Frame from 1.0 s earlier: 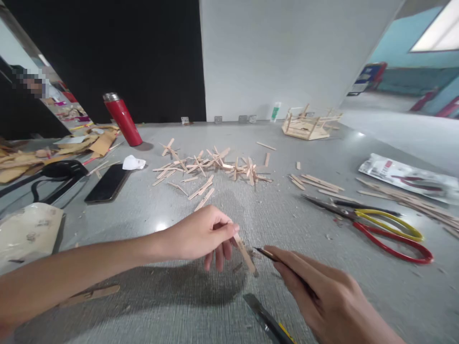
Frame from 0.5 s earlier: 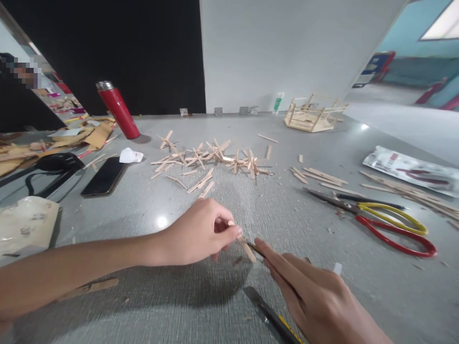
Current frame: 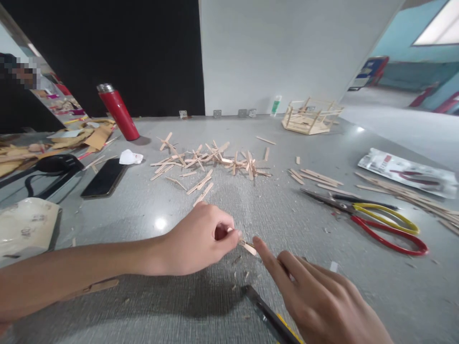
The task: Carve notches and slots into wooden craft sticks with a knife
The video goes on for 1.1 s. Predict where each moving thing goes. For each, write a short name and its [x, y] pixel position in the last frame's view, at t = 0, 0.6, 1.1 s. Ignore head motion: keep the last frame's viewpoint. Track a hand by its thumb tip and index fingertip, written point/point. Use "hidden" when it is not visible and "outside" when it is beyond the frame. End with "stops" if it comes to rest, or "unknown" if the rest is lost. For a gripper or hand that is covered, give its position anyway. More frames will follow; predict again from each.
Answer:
slim yellow craft knife: [255, 248] [266, 258] [285, 243]
notched wooden craft stick: [245, 245] [251, 249] [261, 239]
left hand: [238, 233]/[217, 249] [243, 240]/[220, 256] [248, 225]/[237, 247]
right hand: [301, 283]/[260, 242] [271, 261]/[249, 260] [277, 247]/[267, 242]

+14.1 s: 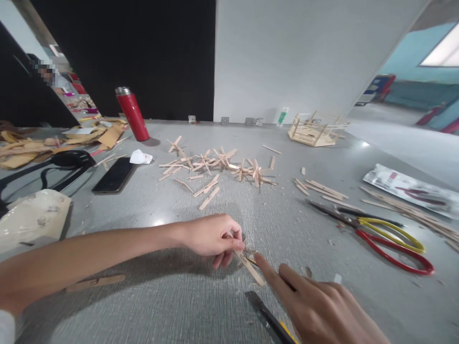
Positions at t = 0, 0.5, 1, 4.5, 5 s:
notched wooden craft stick: [248, 266] [248, 266] [247, 270] [262, 255] [262, 258]
left hand: [247, 248]/[236, 252] [247, 249]/[237, 253] [254, 253]/[237, 255] [267, 239]/[269, 270] [271, 248]/[273, 279]

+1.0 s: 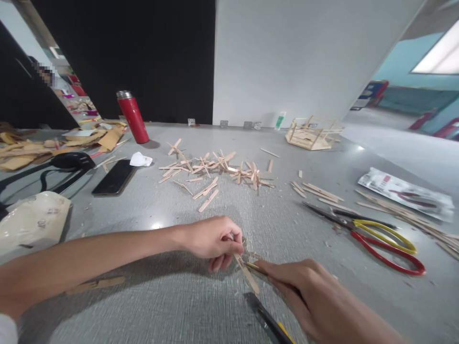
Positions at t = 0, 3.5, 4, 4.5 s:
notched wooden craft stick: [246, 271] [261, 256] [261, 259] [266, 271]
left hand: [253, 254]/[236, 257] [265, 240]/[267, 270] [269, 249]/[271, 279] [276, 249]/[272, 281]

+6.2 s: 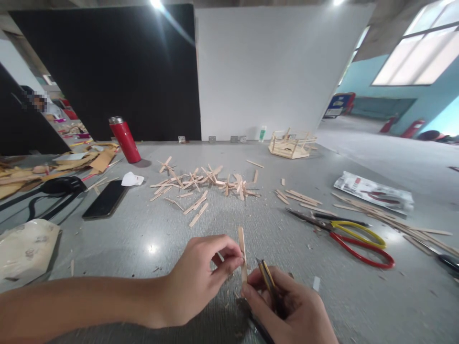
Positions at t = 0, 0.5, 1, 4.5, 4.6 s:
slim yellow craft knife: hidden [271, 284] hidden [281, 262] [286, 252]
notched wooden craft stick: [243, 256] [242, 255] [240, 270] [246, 256] [242, 251]
left hand: [241, 258]/[241, 265] [239, 258]/[242, 261] [233, 257]/[235, 270] [236, 226]/[240, 249] [234, 224]/[236, 246]

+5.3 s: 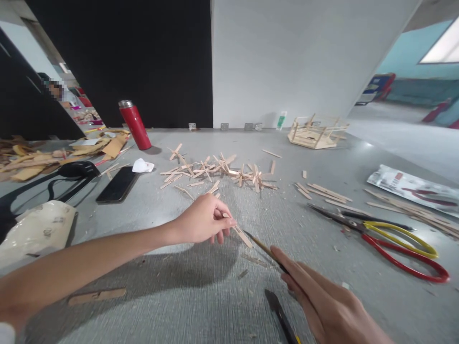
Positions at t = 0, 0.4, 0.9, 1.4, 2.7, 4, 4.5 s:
slim yellow craft knife: [273, 255] [264, 255] [259, 252] [259, 252] [293, 261] stops
notched wooden craft stick: [240, 232] [239, 233] [237, 231] [239, 235] [237, 224] [232, 223] [232, 223]
flat wooden craft stick: hidden hidden hidden hidden hidden [244, 333] [232, 340]
left hand: [240, 223]/[234, 234] [237, 223]/[230, 234] [237, 224]/[231, 236] [236, 227]/[233, 237] [224, 226]/[234, 226] outside/[231, 338] outside
right hand: [304, 293]/[274, 250] [287, 288]/[268, 251] [290, 289]/[262, 251] [292, 288]/[264, 252] [310, 219]/[309, 204] [248, 298]/[249, 315] [357, 204]/[355, 189]

